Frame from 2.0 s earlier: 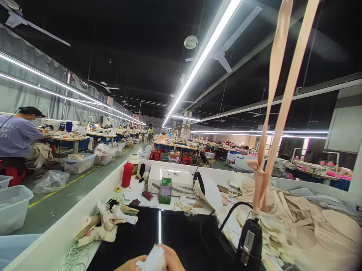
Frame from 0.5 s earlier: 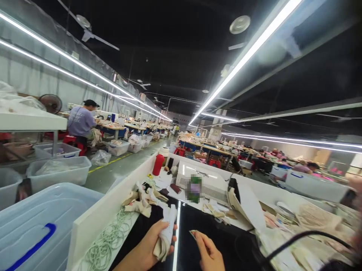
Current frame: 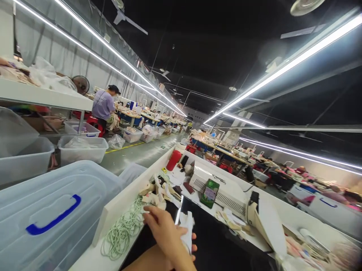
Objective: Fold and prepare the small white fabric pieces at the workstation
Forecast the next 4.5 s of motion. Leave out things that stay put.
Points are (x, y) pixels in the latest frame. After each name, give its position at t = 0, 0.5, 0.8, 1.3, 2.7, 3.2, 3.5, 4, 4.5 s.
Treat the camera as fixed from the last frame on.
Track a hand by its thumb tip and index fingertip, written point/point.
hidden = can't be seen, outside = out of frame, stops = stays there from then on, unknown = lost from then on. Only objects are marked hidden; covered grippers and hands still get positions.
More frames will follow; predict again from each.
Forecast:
stack of white and cream fabric pieces: (186, 230) (184, 241) (184, 244) (189, 246) (192, 254) (199, 258) (193, 261) (190, 268) (194, 263)
left hand: (182, 227)/(185, 228) (186, 222)/(191, 233) (185, 218)/(194, 228) (197, 252)/(196, 231) (194, 227)/(190, 228) (192, 234)/(187, 238) (193, 245)/(180, 243) (184, 259)/(188, 264) (183, 242)/(190, 252)
right hand: (146, 212)/(143, 210) (190, 249)/(190, 236) (188, 254)/(189, 236) (193, 252)/(192, 240) (200, 257)/(191, 263) (206, 258)/(190, 254) (199, 256)/(190, 265) (197, 270)/(184, 255) (205, 255)/(192, 250)

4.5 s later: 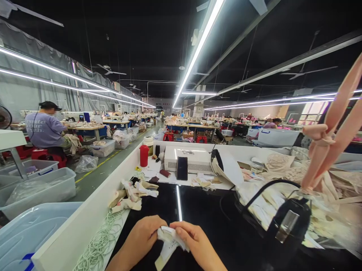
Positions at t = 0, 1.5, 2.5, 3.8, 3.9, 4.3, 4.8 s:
stack of white and cream fabric pieces: (170, 241) (170, 246) (170, 247) (168, 252) stops
left hand: (159, 229)/(167, 234) (166, 233)/(168, 236) (164, 231)/(167, 237) (161, 237)/(164, 243) (159, 237)/(164, 243) (159, 238)/(164, 244) (159, 241)/(170, 232)
right hand: (174, 229)/(168, 230) (171, 235)/(167, 237) (173, 232)/(170, 240) (171, 238)/(168, 246) (170, 240)/(166, 246) (172, 241)/(166, 245) (170, 241)/(175, 245)

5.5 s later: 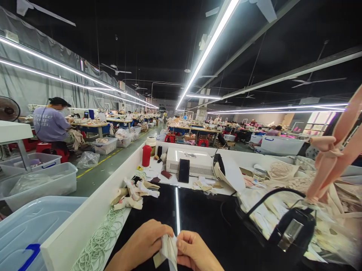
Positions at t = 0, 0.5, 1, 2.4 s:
stack of white and cream fabric pieces: (168, 251) (169, 250) (170, 244) (169, 235)
flat white curved fabric piece: hidden hidden (184, 226) (165, 207)
left hand: (159, 239)/(171, 240) (160, 237)/(167, 243) (159, 232)/(162, 235) (165, 235)/(161, 226)
right hand: (176, 241)/(178, 246) (174, 233)/(177, 242) (188, 216)/(188, 226) (171, 237)/(166, 218)

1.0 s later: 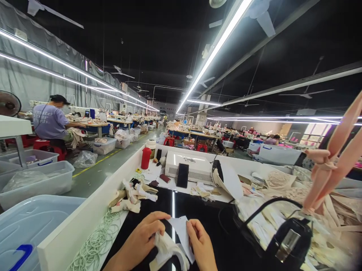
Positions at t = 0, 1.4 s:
stack of white and cream fabric pieces: (167, 250) (166, 241)
flat white curved fabric piece: (182, 232) (164, 211)
left hand: (157, 237)/(159, 241) (163, 241)/(159, 231)
right hand: (186, 221)/(186, 232) (168, 243)/(163, 223)

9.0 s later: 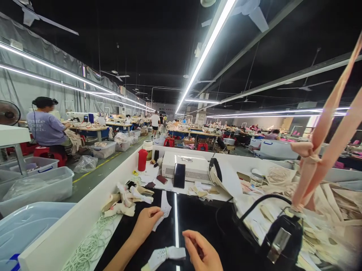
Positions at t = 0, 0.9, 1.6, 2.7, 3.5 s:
stack of white and cream fabric pieces: (163, 256) (163, 256) (163, 256) (161, 258) (174, 235)
flat white curved fabric piece: (164, 208) (166, 212) (159, 216) stops
small white paper slip: hidden hidden (155, 197) (168, 188) (168, 188)
left hand: (163, 211)/(161, 221) (160, 217)/(162, 222) (148, 203)/(151, 202) (169, 235)/(169, 243) (173, 240)/(177, 246)

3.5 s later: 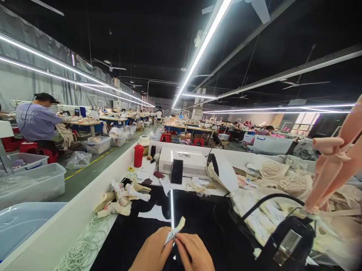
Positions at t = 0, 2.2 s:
right hand: (177, 241)/(172, 237) (182, 241)/(181, 246)

